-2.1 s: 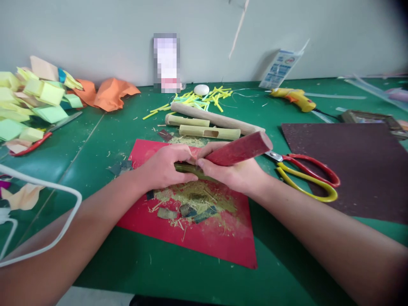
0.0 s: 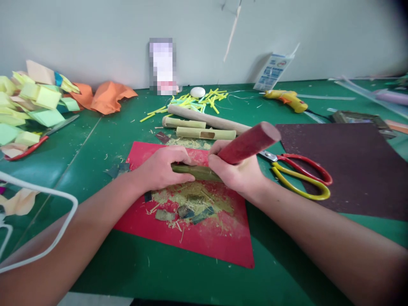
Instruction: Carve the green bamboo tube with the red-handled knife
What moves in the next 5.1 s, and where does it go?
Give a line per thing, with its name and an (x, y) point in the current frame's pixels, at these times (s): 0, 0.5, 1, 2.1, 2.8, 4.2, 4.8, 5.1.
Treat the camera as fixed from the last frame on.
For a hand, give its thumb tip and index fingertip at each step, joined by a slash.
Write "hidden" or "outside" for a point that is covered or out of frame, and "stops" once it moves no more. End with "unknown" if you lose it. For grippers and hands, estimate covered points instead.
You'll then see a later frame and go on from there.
red-handled carving knife: (241, 147) (230, 154) (227, 155) (235, 144) (230, 148) (243, 140) (238, 142) (238, 140)
right hand: (209, 158)/(213, 164) (195, 164)/(196, 164) (192, 164)/(193, 164) (209, 159)/(213, 165) (196, 160)/(199, 163) (213, 156)/(216, 162) (209, 155)/(211, 162) (210, 157)/(213, 165)

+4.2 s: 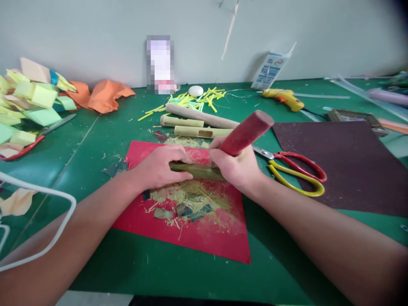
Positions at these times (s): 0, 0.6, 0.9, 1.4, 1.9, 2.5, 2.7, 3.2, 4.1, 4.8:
red-handled carving knife: (240, 139) (235, 141) (235, 139) (232, 145) (226, 150) (223, 150) (222, 149) (222, 150) (233, 139) (223, 150)
right hand: (211, 154)/(213, 161) (207, 154)/(209, 161) (208, 156)/(211, 164) (207, 153)/(210, 160) (192, 160)/(195, 163) (189, 164)/(193, 163) (190, 162)/(193, 162) (189, 166)/(192, 162) (208, 155)/(212, 162) (190, 163)/(193, 162)

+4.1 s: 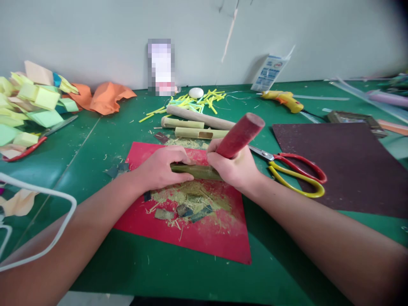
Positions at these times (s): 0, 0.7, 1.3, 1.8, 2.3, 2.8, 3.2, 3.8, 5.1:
red-handled carving knife: (234, 140) (224, 151) (228, 150) (234, 148) (224, 152) (224, 153) (224, 154) (232, 146) (236, 140)
right hand: (209, 156)/(213, 163) (191, 164)/(194, 163) (202, 162)/(204, 167) (199, 159)/(203, 164) (192, 164)/(196, 166) (191, 165)/(193, 164) (191, 165)/(195, 166) (204, 161)/(211, 166) (210, 158)/(214, 165)

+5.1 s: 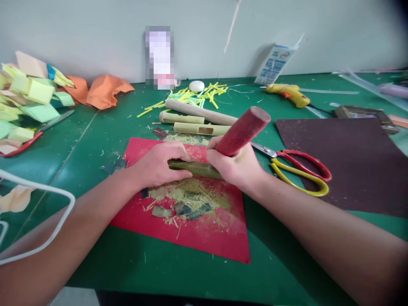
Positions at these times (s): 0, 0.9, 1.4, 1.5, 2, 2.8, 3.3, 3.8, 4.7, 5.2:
red-handled carving knife: (237, 136) (239, 144) (240, 145) (238, 144) (242, 137) (251, 139) (250, 139) (247, 136) (250, 141) (244, 139)

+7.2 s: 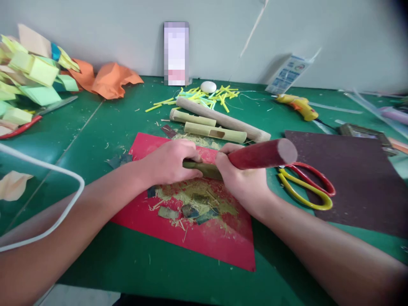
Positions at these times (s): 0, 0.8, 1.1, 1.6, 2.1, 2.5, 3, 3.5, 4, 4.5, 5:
red-handled carving knife: (254, 156) (257, 149) (270, 145) (262, 144) (268, 143) (259, 144) (263, 142) (272, 140) (279, 155) (272, 160) (270, 149)
right hand: (218, 157)/(225, 168) (220, 153)/(226, 164) (226, 154)/(231, 166) (224, 151)/(225, 161) (227, 150)/(230, 161) (222, 151)/(224, 161) (225, 150)/(228, 159) (228, 151)/(231, 163) (230, 144)/(227, 155) (228, 148)/(226, 154) (226, 149)/(228, 162)

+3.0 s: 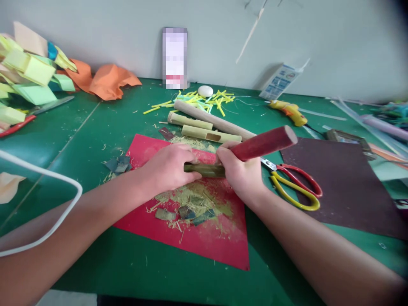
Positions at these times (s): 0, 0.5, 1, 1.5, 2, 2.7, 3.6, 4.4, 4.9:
red-handled carving knife: (256, 147) (264, 145) (270, 160) (264, 164) (262, 153) (258, 158) (251, 160) (238, 160) (246, 162)
right hand: (221, 153)/(223, 162) (223, 155)/(227, 166) (226, 148)/(222, 159) (223, 151)/(222, 157) (222, 153)/(223, 165) (219, 152)/(221, 163) (210, 155)/(212, 161) (201, 165)/(202, 166) (209, 162)/(211, 169)

